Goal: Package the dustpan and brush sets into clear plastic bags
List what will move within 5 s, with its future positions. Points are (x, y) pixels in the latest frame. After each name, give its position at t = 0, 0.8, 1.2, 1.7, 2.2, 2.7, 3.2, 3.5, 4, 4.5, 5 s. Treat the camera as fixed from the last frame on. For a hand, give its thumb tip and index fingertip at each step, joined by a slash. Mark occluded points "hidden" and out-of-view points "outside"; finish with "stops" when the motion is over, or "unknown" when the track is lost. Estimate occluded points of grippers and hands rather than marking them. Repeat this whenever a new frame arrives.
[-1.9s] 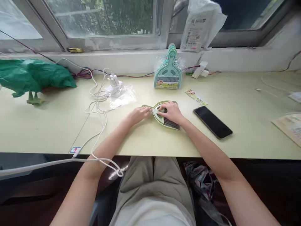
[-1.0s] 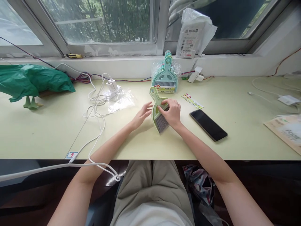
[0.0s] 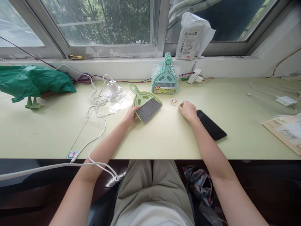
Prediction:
colorful paper label card: (179, 104) (163, 112) (172, 97) (152, 113) (153, 111) (152, 111) (152, 111) (153, 109) stops
left hand: (141, 107)/(140, 103) (138, 105)/(136, 102) (142, 107)/(141, 103) (149, 114)/(147, 104) (147, 113)/(145, 102) (146, 112)/(145, 103) (147, 112)/(146, 104) (146, 111)/(144, 101) stops
right hand: (180, 107)/(180, 106) (163, 113)/(161, 106) (175, 99)/(174, 90) (151, 114)/(152, 101) (159, 107)/(158, 98) (159, 108)/(157, 101) (155, 110)/(153, 102) (165, 103)/(172, 94) (155, 110)/(154, 109) (155, 111)/(155, 109) (156, 108)/(155, 108)

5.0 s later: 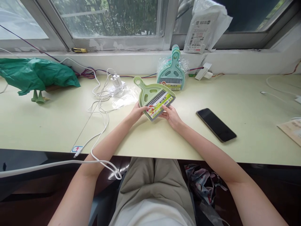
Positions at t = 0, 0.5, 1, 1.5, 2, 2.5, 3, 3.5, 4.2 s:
left hand: (150, 108)/(148, 96) (151, 108)/(149, 97) (151, 108)/(149, 97) (151, 108)/(150, 98) (152, 109)/(150, 100) (152, 109)/(151, 100) (152, 109)/(151, 101) (135, 100)/(133, 93) (139, 106)/(139, 102)

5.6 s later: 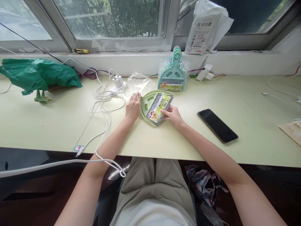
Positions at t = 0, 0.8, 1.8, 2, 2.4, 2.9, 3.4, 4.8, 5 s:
light green dustpan and brush set: (155, 105) (159, 102) (161, 96) stops
colorful paper label card: (159, 108) (165, 105) (167, 103) stops
clear plastic bag: (141, 85) (149, 89) (155, 90) (157, 89) (157, 92) (159, 93) (160, 95) (161, 98) (160, 98)
left hand: (136, 103)/(141, 94) (151, 109)/(157, 100) (154, 105)/(158, 103) (158, 110)/(162, 105) (156, 108)/(157, 103) (161, 113)/(162, 108) (158, 109)/(158, 104) (157, 112)/(157, 104) (156, 112)/(156, 104)
right hand: (159, 110)/(161, 108) (162, 107)/(164, 106) (165, 104)/(166, 103) (166, 103)/(167, 102) (163, 105)/(165, 104) (165, 104)/(166, 102) (165, 104)/(166, 102) stops

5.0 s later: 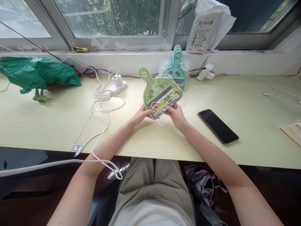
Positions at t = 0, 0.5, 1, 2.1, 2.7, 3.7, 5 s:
light green dustpan and brush set: (160, 95) (161, 94) (160, 94) (161, 94) (160, 95) (154, 98) (156, 98)
colorful paper label card: (165, 102) (165, 101) (165, 101) (165, 101) (164, 102) (156, 103) (159, 105)
clear plastic bag: (160, 98) (161, 98) (160, 97) (161, 97) (160, 98) (155, 100) (157, 101)
left hand: (156, 112)/(156, 104) (156, 111)/(156, 104) (156, 111)/(156, 103) (156, 111)/(156, 104) (155, 111)/(155, 104) (145, 108)/(149, 105) (152, 117)/(151, 111)
right hand: (164, 104)/(165, 103) (164, 104)/(165, 103) (165, 104)/(165, 103) (165, 104)/(165, 103) (166, 103)/(164, 103) (173, 102)/(168, 99) (172, 101)/(172, 100)

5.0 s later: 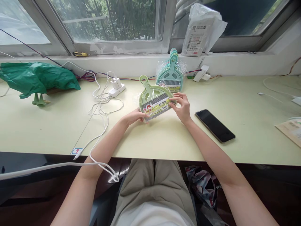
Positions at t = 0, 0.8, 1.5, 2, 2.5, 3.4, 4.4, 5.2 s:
light green dustpan and brush set: (154, 100) (160, 97) (158, 96) (158, 98) (155, 96) (154, 98) (156, 101) (158, 101)
left hand: (150, 118)/(150, 112) (146, 100)/(152, 103) (149, 105)/(147, 101) (149, 107)/(148, 100) (152, 108)/(144, 98) (149, 107)/(141, 97) (151, 109)/(144, 99) (147, 108)/(147, 99)
right hand: (170, 103)/(170, 101) (172, 101)/(172, 95) (171, 101)/(172, 96) (166, 106)/(172, 97) (166, 106)/(169, 98) (166, 106)/(168, 100) (161, 109)/(168, 99) (167, 107)/(170, 101)

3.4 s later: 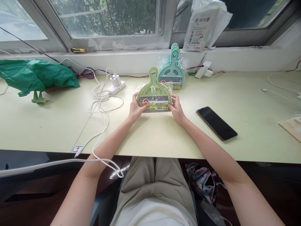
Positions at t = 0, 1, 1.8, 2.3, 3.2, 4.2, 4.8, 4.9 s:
light green dustpan and brush set: (154, 95) (156, 98) (158, 98) (156, 100) (138, 82) (136, 76) stops
colorful paper label card: (155, 104) (156, 106) (157, 105) (154, 106) (136, 84) (132, 78) stops
clear plastic bag: (154, 97) (156, 100) (158, 100) (155, 102) (137, 82) (133, 77) stops
bagged teal dustpan and brush set: (172, 73) (172, 73) (172, 73) (172, 73) (172, 73) (172, 73) (167, 79) (164, 83)
left hand: (149, 104)/(141, 94) (151, 106)/(144, 96) (147, 106)/(147, 96) (144, 107)/(144, 97) (129, 100)/(127, 95) (134, 101)/(137, 99) (137, 101)/(140, 100) (139, 100)/(140, 97)
right hand: (167, 103)/(168, 97) (162, 106)/(169, 97) (168, 105)/(171, 98) (169, 110)/(168, 100) (146, 89)/(146, 84) (166, 79)/(169, 72) (175, 88)/(175, 91) (173, 90)/(173, 93)

